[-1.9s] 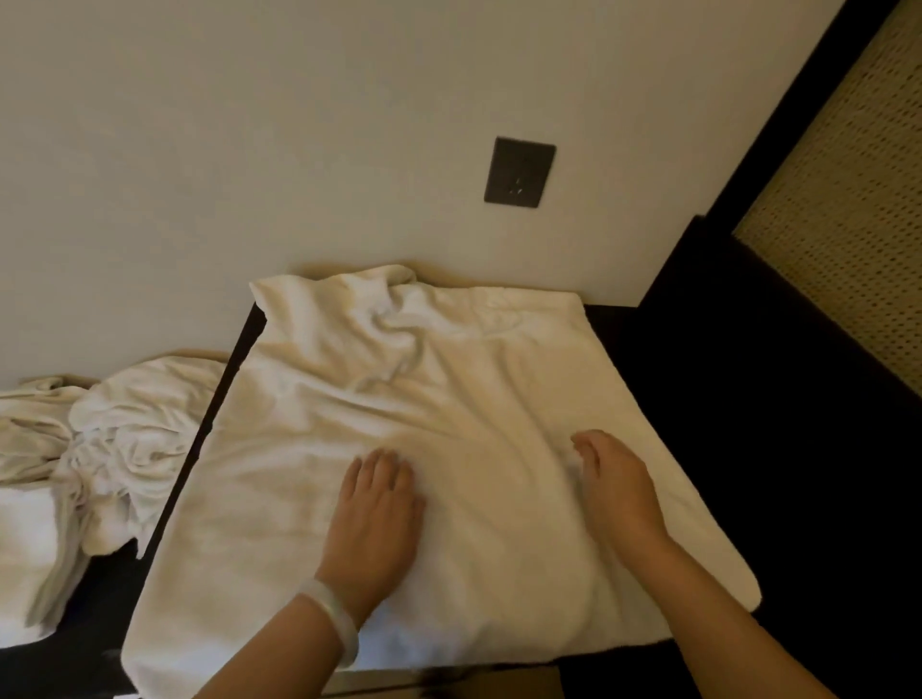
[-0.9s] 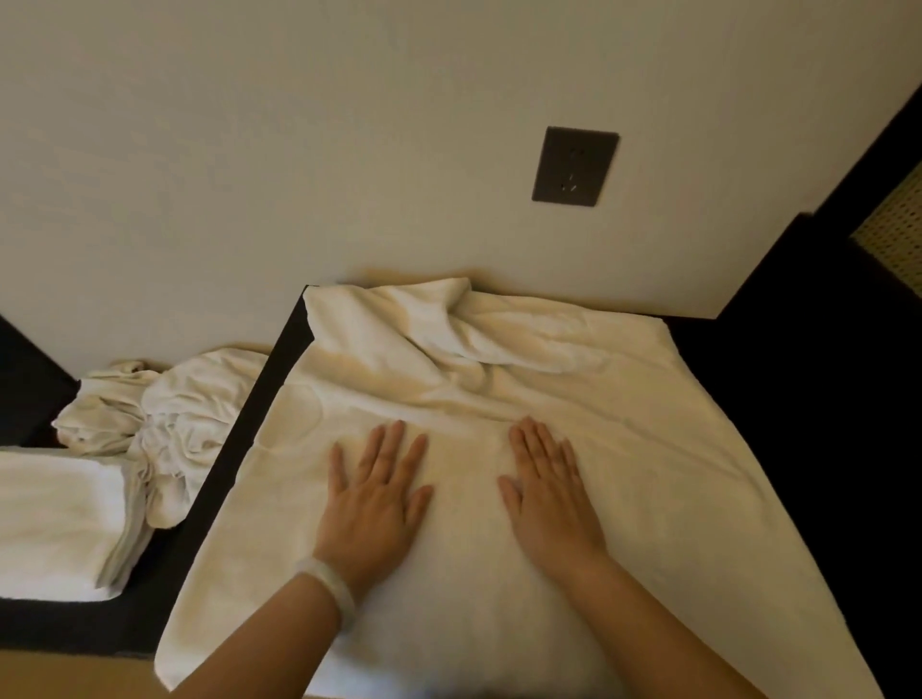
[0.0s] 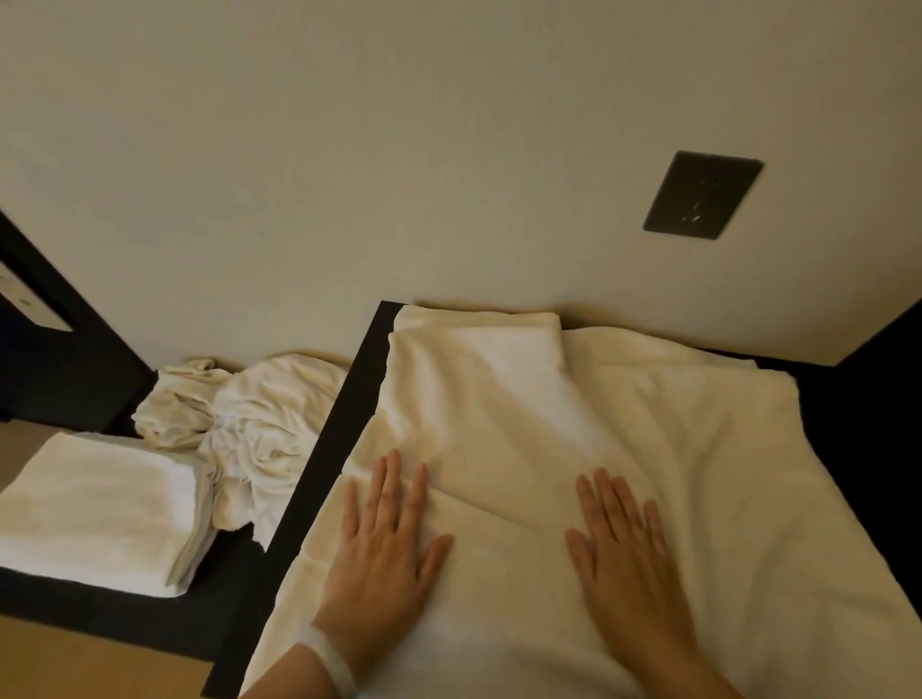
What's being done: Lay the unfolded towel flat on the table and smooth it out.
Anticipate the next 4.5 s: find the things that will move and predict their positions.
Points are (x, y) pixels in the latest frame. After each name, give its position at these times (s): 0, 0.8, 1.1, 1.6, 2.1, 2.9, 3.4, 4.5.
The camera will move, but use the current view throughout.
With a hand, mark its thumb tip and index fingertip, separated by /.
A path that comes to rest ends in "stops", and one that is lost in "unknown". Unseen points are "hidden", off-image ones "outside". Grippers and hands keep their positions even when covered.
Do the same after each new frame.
white towel: (576, 569) (562, 525) (569, 502) (571, 480) (573, 475) (586, 481) (579, 508) (567, 543)
left hand: (443, 534)/(416, 470) (409, 334)/(393, 359) (429, 324)/(414, 336) (403, 321)/(398, 315) (399, 282)/(399, 281) (451, 351)/(448, 319) (426, 365)/(407, 334) (572, 472)/(549, 441)
right hand: (572, 525)/(582, 485) (612, 364)/(598, 360) (568, 366)/(573, 360) (605, 336)/(604, 328) (612, 320)/(622, 335) (538, 365)/(543, 330) (593, 387)/(620, 360) (719, 495)/(733, 462)

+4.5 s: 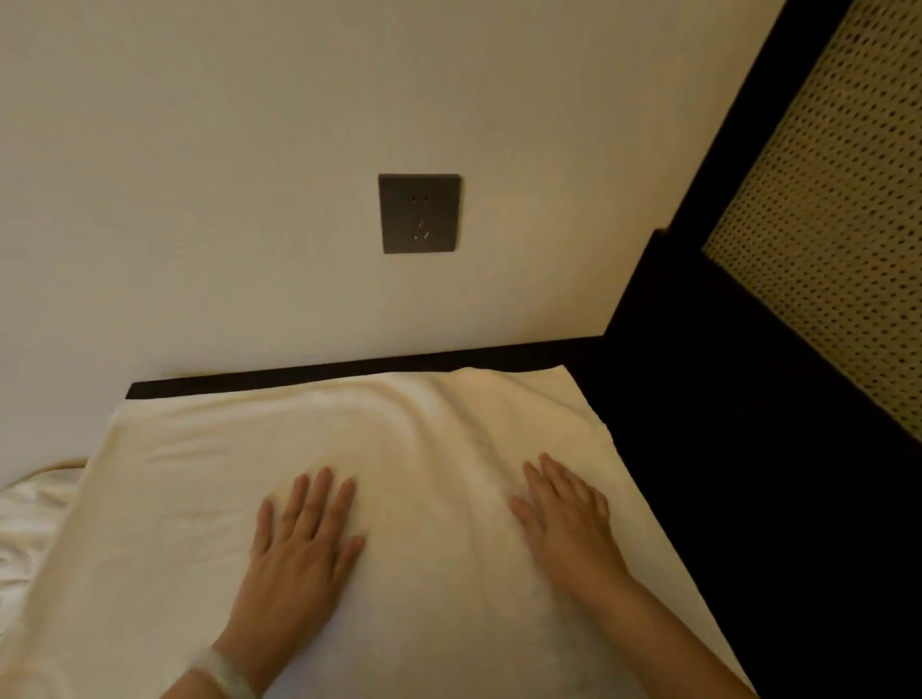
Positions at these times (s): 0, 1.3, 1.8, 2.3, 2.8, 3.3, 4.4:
white towel: (375, 605) (380, 538) (370, 553) (372, 540) (378, 522) (429, 484) (456, 480)
left hand: (360, 529)/(348, 495) (478, 402)/(482, 362) (475, 452)/(479, 410) (465, 428)/(485, 371) (494, 411)/(528, 386) (524, 380)/(513, 380) (549, 338)/(546, 346)
right hand: (514, 495)/(527, 455) (495, 432)/(489, 436) (579, 392)/(593, 404) (550, 378)/(550, 364) (564, 368)/(577, 355) (572, 355)/(577, 352) (573, 350)/(575, 355)

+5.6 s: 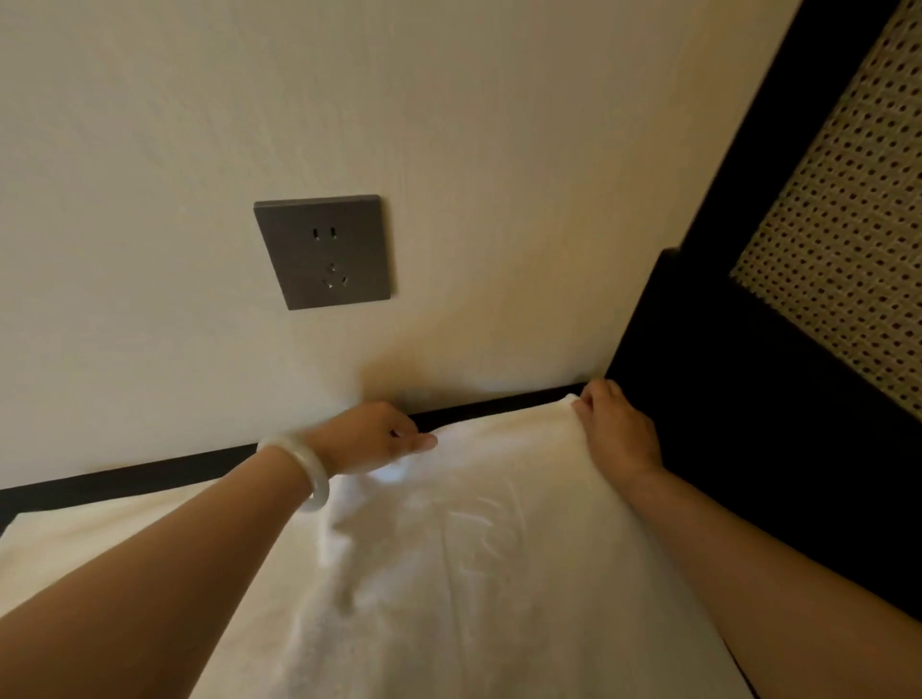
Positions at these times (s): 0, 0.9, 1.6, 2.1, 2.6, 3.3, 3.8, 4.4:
white towel: (360, 649) (347, 682) (334, 695) outside outside outside outside outside
left hand: (433, 442)/(386, 452) (362, 468)/(326, 471) (205, 462)/(165, 488) (113, 522)/(85, 530) (11, 507)/outside (72, 591)/(58, 537) (201, 567)/(191, 503) (349, 534)/(333, 467)
right hand: (578, 400)/(588, 407) (379, 488)/(387, 437) (365, 501)/(375, 441) (244, 537)/(245, 477) (220, 556)/(232, 484) (228, 555)/(242, 484) (355, 532)/(360, 472) (450, 488)/(453, 434)

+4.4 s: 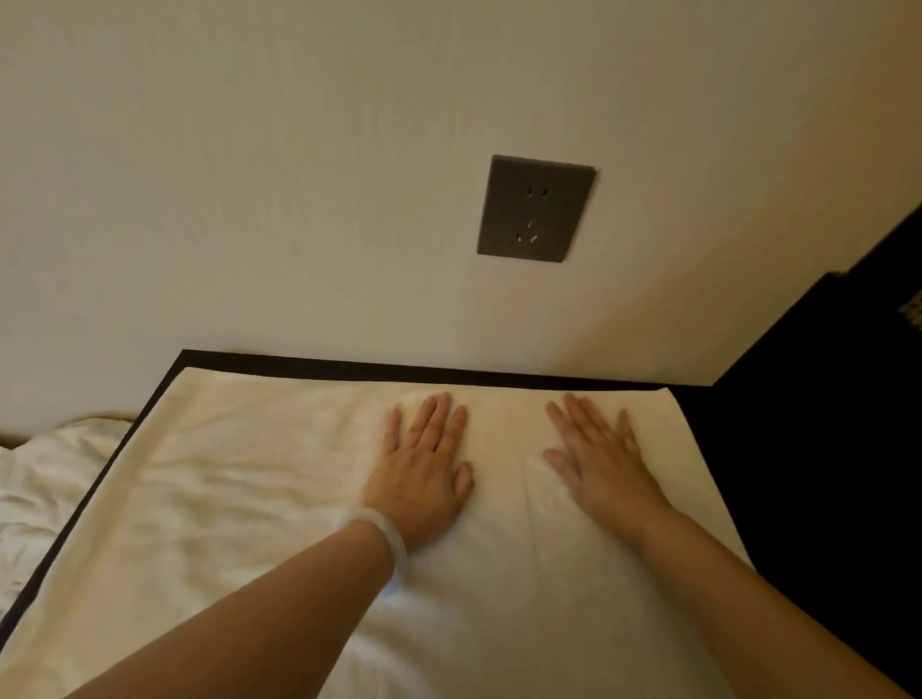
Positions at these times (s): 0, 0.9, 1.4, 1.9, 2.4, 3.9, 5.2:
white towel: (425, 598) (426, 615) (420, 618) (399, 594) (400, 594) (402, 693) (438, 629)
left hand: (469, 456)/(463, 398) (466, 455)/(461, 402) (330, 425)/(318, 377) (359, 459)/(367, 410) (307, 483)/(311, 430) (354, 615)/(344, 523) (329, 541)/(312, 477)
right hand: (556, 444)/(562, 399) (474, 461)/(486, 415) (479, 461)/(492, 412) (377, 451)/(386, 402) (377, 453)/(392, 403) (557, 598)/(587, 530) (542, 531)/(574, 483)

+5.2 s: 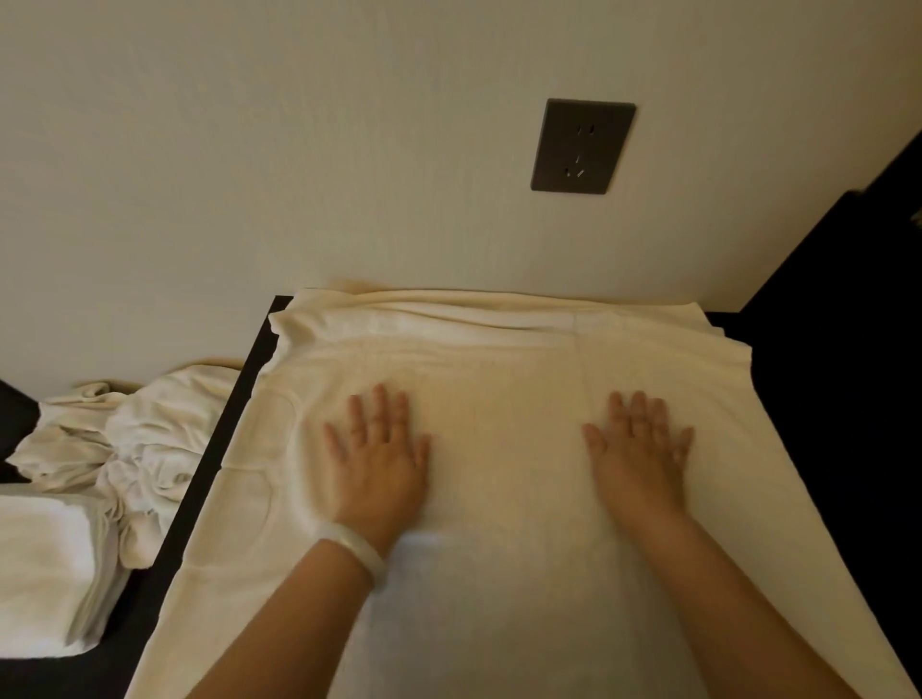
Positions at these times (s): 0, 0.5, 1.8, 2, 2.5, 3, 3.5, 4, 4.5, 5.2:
white towel: (511, 497) (503, 503) (504, 522) (509, 524) (511, 515) (511, 511) (498, 508) (520, 470) (509, 479) (493, 485)
left hand: (422, 429)/(403, 385) (444, 446)/(423, 402) (514, 531)/(520, 470) (382, 468)/(370, 417) (321, 461)/(284, 418) (365, 508)/(347, 443) (365, 529)/(359, 461) (369, 411)/(357, 368) (345, 487)/(335, 431) (325, 506)/(316, 448)
right hand: (592, 424)/(617, 389) (598, 448)/(625, 411) (535, 510)/(546, 455) (558, 501)/(571, 445) (556, 498)/(573, 443) (458, 505)/(478, 448) (471, 521)/(487, 466) (515, 400)/(530, 359) (521, 465)/(537, 415) (411, 505)/(440, 443)

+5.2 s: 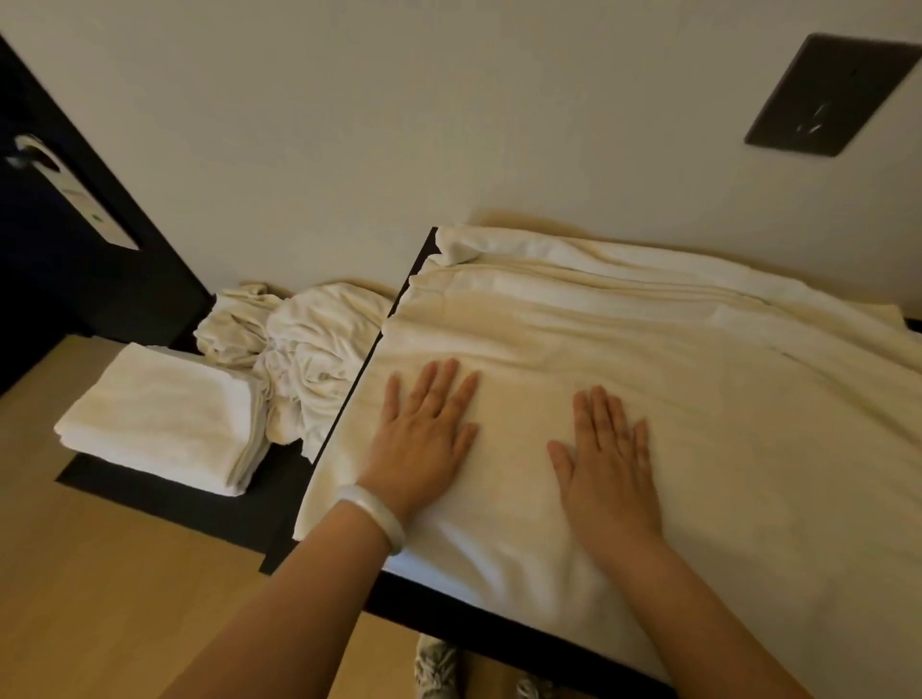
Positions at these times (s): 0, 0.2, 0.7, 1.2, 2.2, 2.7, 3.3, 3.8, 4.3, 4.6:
white towel: (641, 440) (635, 447) (613, 448) (609, 448) (627, 448) (626, 450) (667, 467) (673, 476) (633, 459) (668, 440)
left hand: (473, 420)/(470, 367) (466, 471)/(464, 412) (332, 451)/(313, 462) (332, 462)/(314, 496) (658, 500)/(643, 438) (739, 527)/(717, 452) (609, 491)/(599, 431) (352, 484)/(312, 453) (375, 432)/(380, 403) (437, 367)/(432, 332)
right hand: (552, 439)/(586, 389) (498, 469)/(513, 415) (499, 473)/(514, 420) (502, 473)/(519, 427) (692, 511)/(707, 454) (920, 596)/outside (641, 536)/(653, 463) (526, 504)/(538, 465) (421, 464)/(420, 438) (513, 447)/(514, 403)

